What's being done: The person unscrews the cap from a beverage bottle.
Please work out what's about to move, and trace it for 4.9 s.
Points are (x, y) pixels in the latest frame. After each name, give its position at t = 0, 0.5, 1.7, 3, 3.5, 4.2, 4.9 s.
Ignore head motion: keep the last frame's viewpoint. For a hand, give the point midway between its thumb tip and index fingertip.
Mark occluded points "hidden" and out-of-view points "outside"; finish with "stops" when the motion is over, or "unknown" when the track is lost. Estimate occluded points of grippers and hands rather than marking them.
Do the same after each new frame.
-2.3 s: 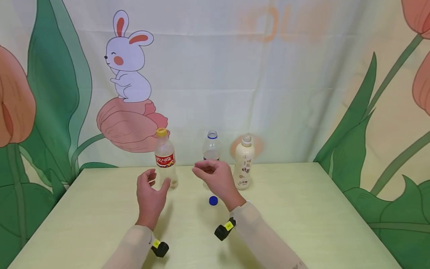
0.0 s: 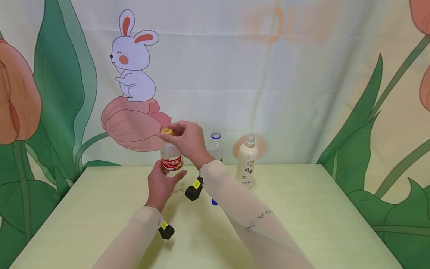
clear cola bottle with red label: (172, 164) (193, 177) (218, 196) (220, 200) stops
yellow bottle cap: (167, 132) (195, 140) (221, 159) stops
left hand: (178, 161) (193, 175) (217, 191) (219, 195) stops
right hand: (165, 133) (189, 140) (212, 159) stops

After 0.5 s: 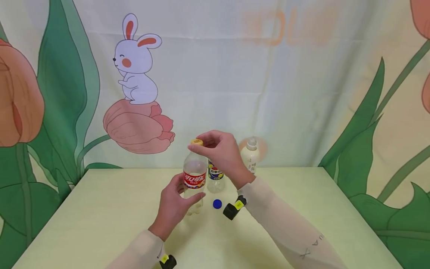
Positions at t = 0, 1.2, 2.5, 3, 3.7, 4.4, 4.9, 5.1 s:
clear cola bottle with red label: (195, 180) (220, 199) stops
yellow bottle cap: (197, 143) (223, 162) stops
left hand: (195, 178) (218, 194) (221, 198) stops
right hand: (191, 143) (214, 162) stops

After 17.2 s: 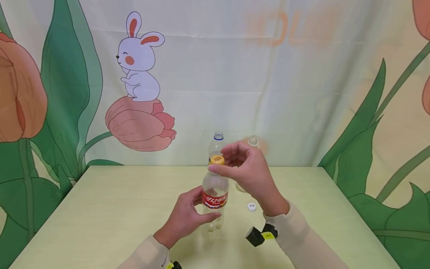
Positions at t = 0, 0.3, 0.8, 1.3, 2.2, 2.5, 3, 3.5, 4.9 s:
clear cola bottle with red label: (215, 198) (216, 198) (216, 198) (216, 198) (209, 197) (195, 184) (185, 166) (182, 164) (182, 163)
yellow bottle cap: (217, 160) (219, 160) (217, 159) (218, 160) (217, 159) (212, 162) (194, 183) (181, 199) (180, 201)
left hand: (214, 195) (215, 195) (215, 194) (216, 194) (209, 194) (197, 181) (186, 165) (184, 162) (183, 166)
right hand: (211, 159) (211, 160) (210, 157) (210, 155) (209, 158) (205, 161) (189, 180) (178, 193) (177, 196)

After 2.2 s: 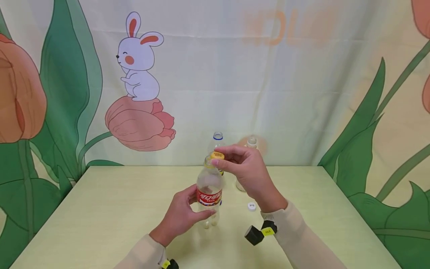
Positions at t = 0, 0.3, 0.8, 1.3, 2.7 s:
clear cola bottle with red label: (210, 195) (195, 182) (185, 166) (182, 163) (181, 162)
yellow bottle cap: (217, 156) (212, 160) (194, 181) (181, 198) (180, 200)
left hand: (209, 192) (197, 180) (186, 164) (184, 161) (183, 165)
right hand: (209, 155) (205, 159) (190, 178) (178, 192) (177, 195)

